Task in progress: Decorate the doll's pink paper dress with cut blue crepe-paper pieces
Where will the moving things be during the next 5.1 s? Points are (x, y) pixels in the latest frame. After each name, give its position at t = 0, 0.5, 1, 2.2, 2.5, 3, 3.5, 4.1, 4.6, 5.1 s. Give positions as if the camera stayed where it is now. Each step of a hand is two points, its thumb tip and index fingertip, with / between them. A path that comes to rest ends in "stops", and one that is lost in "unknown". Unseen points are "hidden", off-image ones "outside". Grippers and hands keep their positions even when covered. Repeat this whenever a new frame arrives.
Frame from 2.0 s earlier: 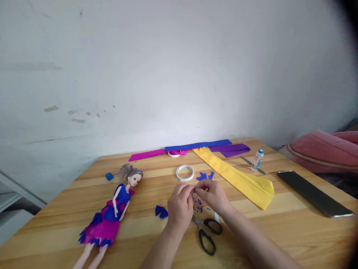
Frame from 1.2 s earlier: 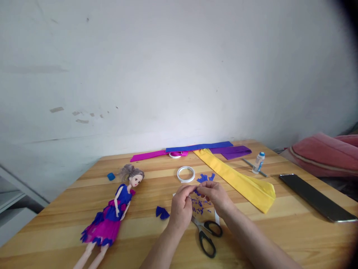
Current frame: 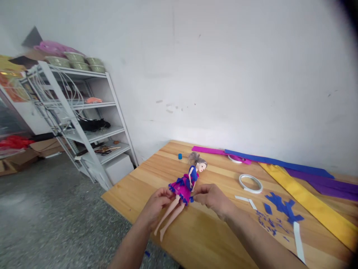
small blue crepe-paper piece: (192, 200) (179, 195) (179, 194) (182, 190) hidden hidden hidden hidden hidden hidden
left hand: (171, 203)/(172, 196) (173, 197)/(173, 186) (173, 197)/(174, 186) (175, 194)/(176, 187) (175, 194)/(175, 187) (175, 195)/(174, 188) (174, 195)/(172, 190) (173, 195)/(172, 191) (172, 200)/(171, 197) (172, 201)/(171, 198)
right hand: (196, 199)/(193, 200) (183, 196)/(181, 199) (182, 193)/(181, 194) (187, 191)/(183, 194) (187, 195)/(179, 193) (187, 200)/(178, 191) (186, 205)/(179, 194) (186, 202)/(175, 191) (193, 207)/(182, 196) (191, 203)/(180, 193)

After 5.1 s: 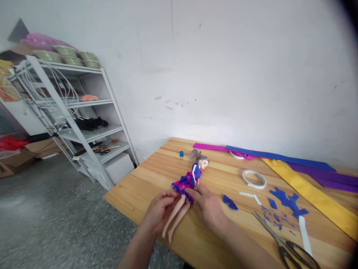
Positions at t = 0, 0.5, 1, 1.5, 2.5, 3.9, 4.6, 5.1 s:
doll in pink and blue paper dress: (187, 182) (189, 183) (190, 183) (193, 185) (200, 186) stops
pleated blue crepe-paper bow: (229, 203) (229, 203) (229, 203) (229, 203) (227, 201) (194, 202) stops
left hand: (177, 199)/(175, 196) (177, 208)/(175, 208) (184, 217)/(181, 216) (179, 216)/(179, 215) (191, 203)/(193, 201) (190, 203)/(192, 202) (195, 193)/(193, 198) (196, 196)/(194, 197)
right hand: (196, 201)/(185, 191) (219, 197)/(208, 185) (222, 206)/(211, 192) (267, 185)/(260, 183) (236, 201)/(229, 204) (201, 199)/(195, 205) (211, 204)/(200, 201) (206, 214)/(196, 201)

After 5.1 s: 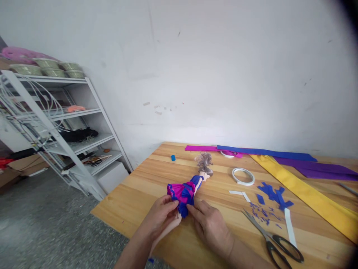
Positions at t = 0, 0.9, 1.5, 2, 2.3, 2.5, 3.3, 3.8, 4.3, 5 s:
left hand: (183, 202)/(182, 203) (175, 217)/(172, 218) (177, 228)/(181, 222) (177, 227)/(181, 222) (177, 227)/(181, 221) (176, 227)/(181, 222) (177, 230)/(182, 227) stops
right hand: (196, 219)/(186, 207) (196, 220)/(187, 207) (195, 219)/(184, 206) (196, 217)/(185, 206) (194, 219)/(183, 205) (193, 219)/(182, 206) (196, 209)/(188, 200) (191, 201)/(191, 197) (194, 201)/(189, 197) (194, 199)/(187, 197)

